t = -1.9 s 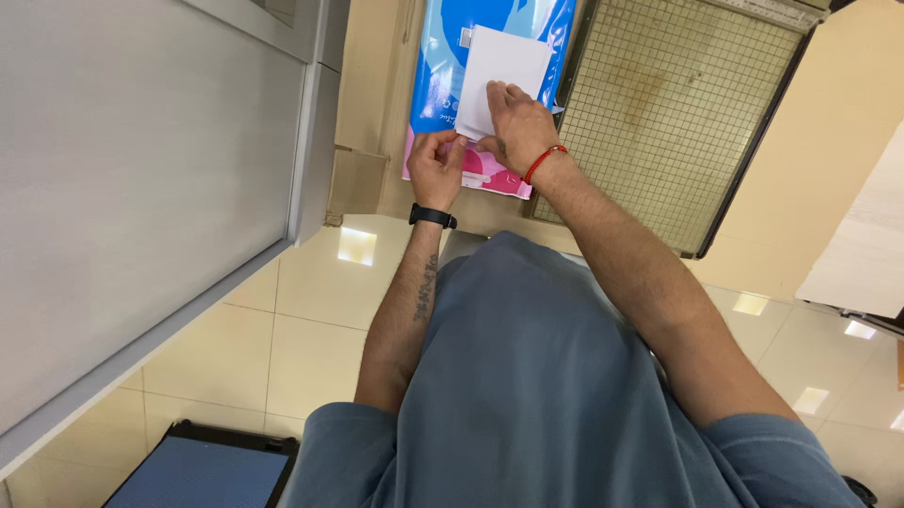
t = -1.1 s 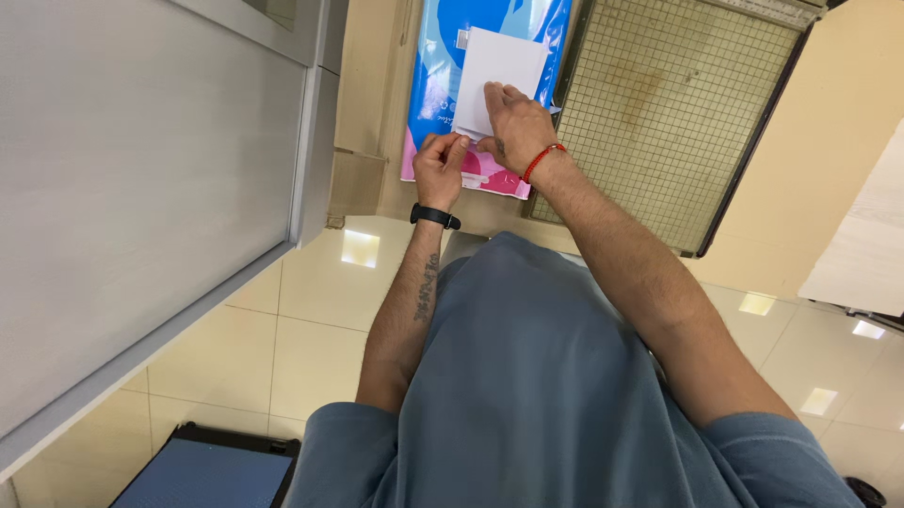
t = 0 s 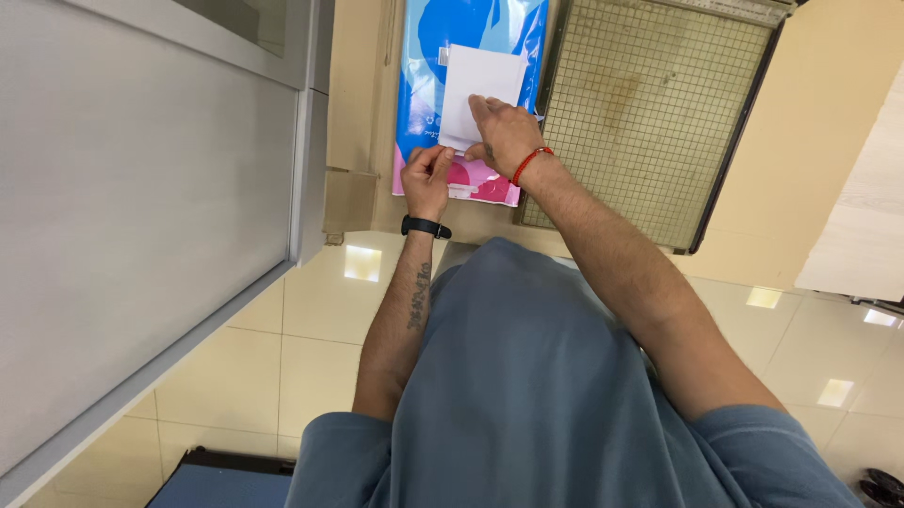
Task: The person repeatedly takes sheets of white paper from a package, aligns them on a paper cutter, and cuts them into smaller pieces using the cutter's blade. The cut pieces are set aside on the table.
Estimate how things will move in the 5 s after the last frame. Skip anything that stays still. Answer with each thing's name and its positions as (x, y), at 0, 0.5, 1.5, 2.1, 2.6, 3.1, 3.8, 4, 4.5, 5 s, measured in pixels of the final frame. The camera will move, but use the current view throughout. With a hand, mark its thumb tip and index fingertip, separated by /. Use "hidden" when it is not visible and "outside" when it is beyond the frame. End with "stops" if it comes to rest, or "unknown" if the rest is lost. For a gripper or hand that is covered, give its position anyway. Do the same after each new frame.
small batch of white paper sheets: (480, 96) (480, 97) (484, 126) (599, 181) (595, 184) (596, 190) (627, 192) (627, 165) (682, 160) (722, 93)
left hand: (450, 148)/(449, 146) (450, 149)/(448, 147) (470, 151)/(433, 102) (575, 169)/(585, 163) (569, 176)/(559, 178) (573, 179)/(563, 184) (611, 185)/(592, 198) (603, 165)/(587, 176) (663, 164)/(646, 168) (700, 111)/(714, 83)
right hand: (462, 158)/(479, 116) (467, 157)/(470, 107) (537, 143)/(527, 138) (621, 189)/(627, 177) (621, 191)/(624, 181) (618, 191)/(621, 185) (644, 206)/(644, 202) (670, 191)/(678, 183) (690, 169)/(692, 169) (724, 108)/(725, 111)

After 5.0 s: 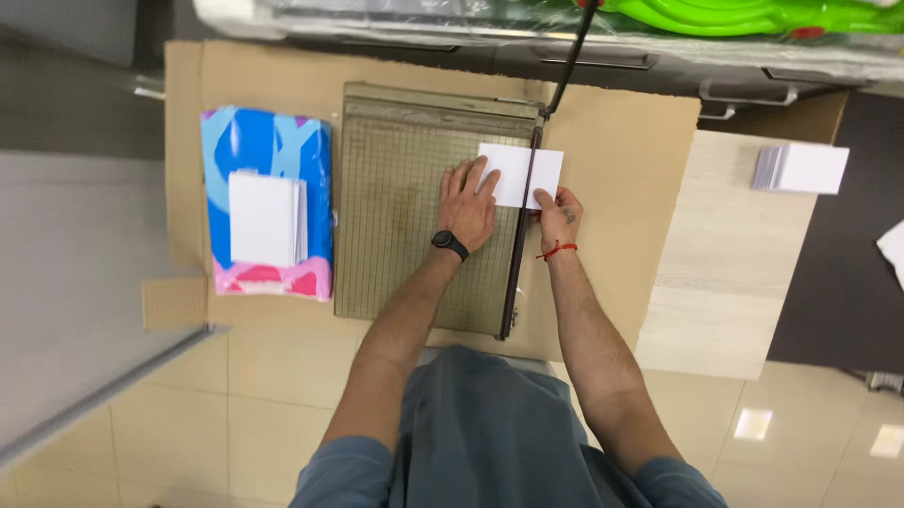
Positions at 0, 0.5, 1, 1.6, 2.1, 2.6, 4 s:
paper cutter blade arm: (573, 56) (573, 56) (573, 56) (573, 56) (573, 56) (573, 56) outside
small batch of white paper sheets: (520, 176) (528, 170) (540, 170) (541, 173) (540, 172) (537, 174) (543, 163)
left hand: (492, 196)/(498, 171) (504, 191)/(508, 165) (514, 196)/(521, 164) (514, 198)/(523, 167) (516, 199)/(523, 168) (521, 185)/(518, 171) (528, 182)/(525, 155)
right hand: (534, 187)/(539, 190) (540, 180)/(551, 182) (548, 179)/(562, 181) (549, 183)/(558, 185) (551, 183)/(558, 185) (585, 209)/(595, 199) outside

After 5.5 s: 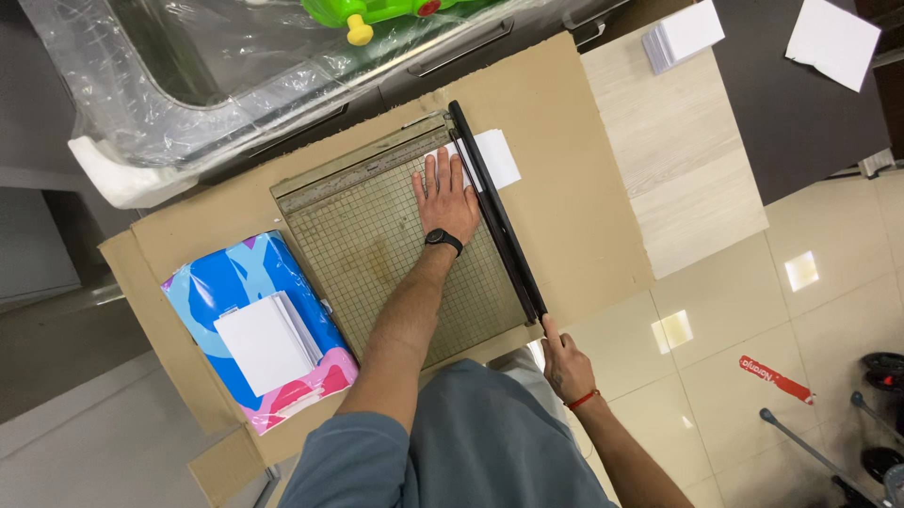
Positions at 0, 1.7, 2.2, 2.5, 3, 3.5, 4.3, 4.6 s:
paper cutter blade arm: (500, 214) outside (450, 38) stops
small batch of white paper sheets: (473, 164) (465, 147) (478, 156) (487, 160) stops
left hand: (470, 186)/(457, 153) (456, 181)/(440, 142) (463, 188)/(457, 151) (475, 196)/(464, 152) (484, 284)/(474, 255) (523, 340)/(516, 325) (389, 391)/(392, 388) (365, 427)/(363, 422)
right hand: (543, 342)/(543, 311) outside (504, 117)/(504, 117) (501, 170)/(502, 168) (518, 205)/(526, 209) (531, 290)/(548, 311) (396, 357)/(398, 354) (328, 383)/(321, 374)

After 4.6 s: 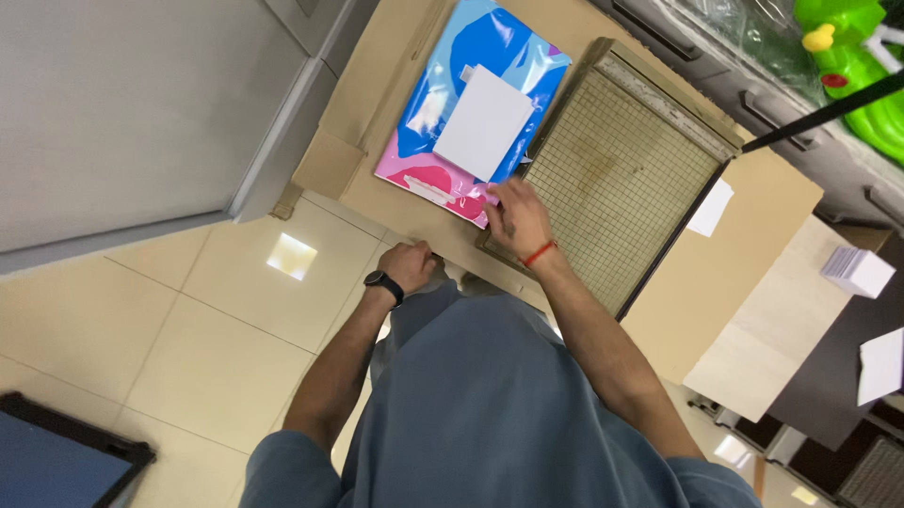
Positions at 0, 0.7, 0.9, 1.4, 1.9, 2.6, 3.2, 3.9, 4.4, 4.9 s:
small batch of white paper sheets: (483, 123) (482, 115) (484, 115) (482, 113) (481, 110) (480, 112) (479, 116) (482, 118) (423, 166) (397, 175)
left hand: (434, 262)/(426, 257) (429, 258)/(425, 248) (430, 256)/(427, 244) (434, 254)/(430, 244) (435, 252)/(432, 242) (438, 246)/(437, 234) (455, 166)/(456, 158) (435, 154)/(431, 145) (410, 158)/(406, 151) (383, 174)/(379, 164)
right hand: (484, 205)/(486, 193) (463, 176)/(478, 138) (467, 172)/(483, 135) (478, 152)/(476, 114) (470, 167)/(476, 120) (471, 166)/(478, 122) (473, 156)/(481, 133) (477, 153)/(470, 140) (474, 188)/(458, 157) (469, 173)/(474, 152)

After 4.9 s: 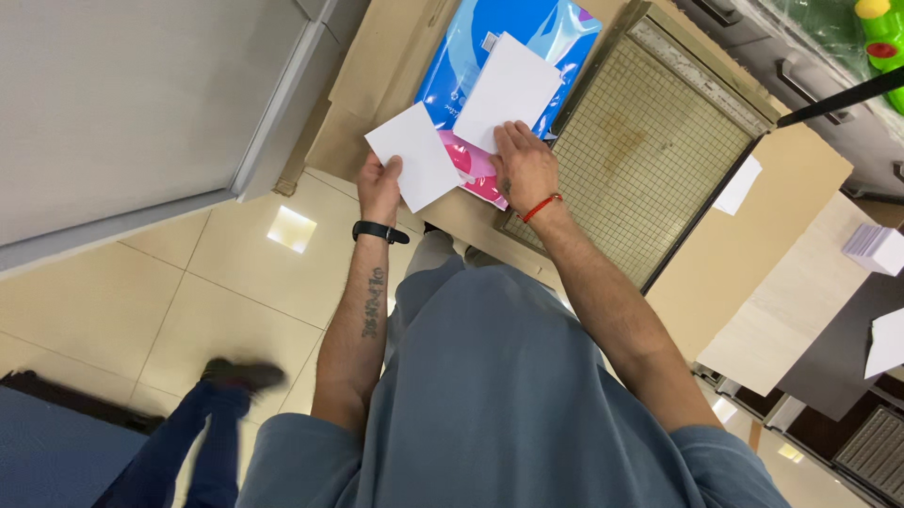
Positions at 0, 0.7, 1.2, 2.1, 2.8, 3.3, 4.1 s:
small batch of white paper sheets: (414, 157) (424, 160) (434, 159) (419, 164) (421, 163) (436, 149) (601, 223)
left hand: (399, 156)/(394, 145) (408, 157)/(407, 149) (405, 152)/(408, 147) (401, 160)/(396, 149) (403, 158)/(397, 144) (409, 147)/(408, 135) (585, 213)/(588, 205)
right hand: (489, 154)/(494, 130) (493, 150)/(501, 154) (474, 172)/(473, 173) (458, 146)/(475, 127) (466, 132)/(472, 123) (460, 169)/(457, 167) (617, 226)/(618, 218)

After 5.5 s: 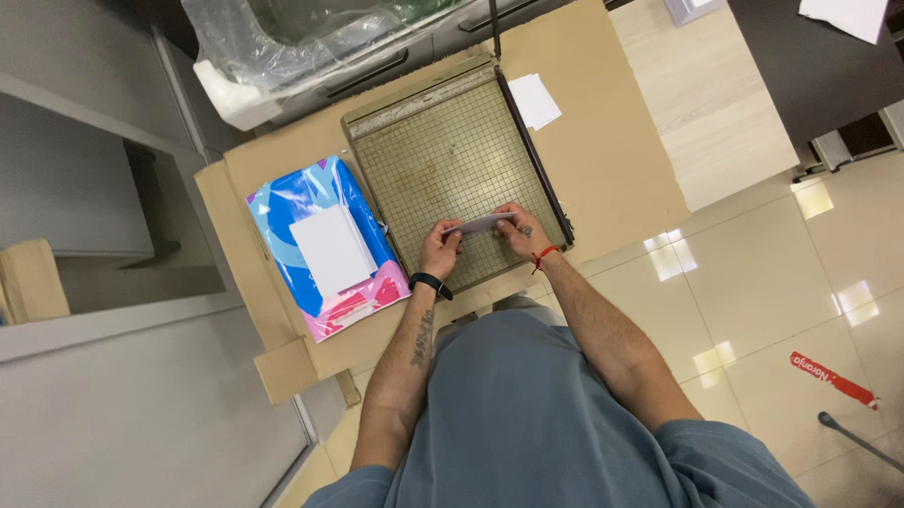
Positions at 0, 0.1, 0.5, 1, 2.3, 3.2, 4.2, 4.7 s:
paper cutter blade arm: (494, 28) (494, 28) (494, 28) (494, 28) (494, 28) (494, 28) (494, 28) outside
small batch of white paper sheets: (479, 224) (481, 221) (487, 222) (483, 197) (519, 111) (521, 107) (519, 104) (517, 100)
left hand: (457, 227)/(463, 220) (458, 226)/(462, 220) (466, 232)/(466, 233) (473, 213)/(469, 221) (511, 132)/(505, 109) (514, 130)/(507, 106) (516, 119)/(507, 111) (514, 111)/(501, 97)
right hand: (498, 219)/(492, 213) (498, 218)/(493, 213) (505, 220)/(504, 215) (536, 183)/(536, 181) (536, 108)/(539, 107) (537, 103)/(541, 100) (596, 29)/(598, 22) outside

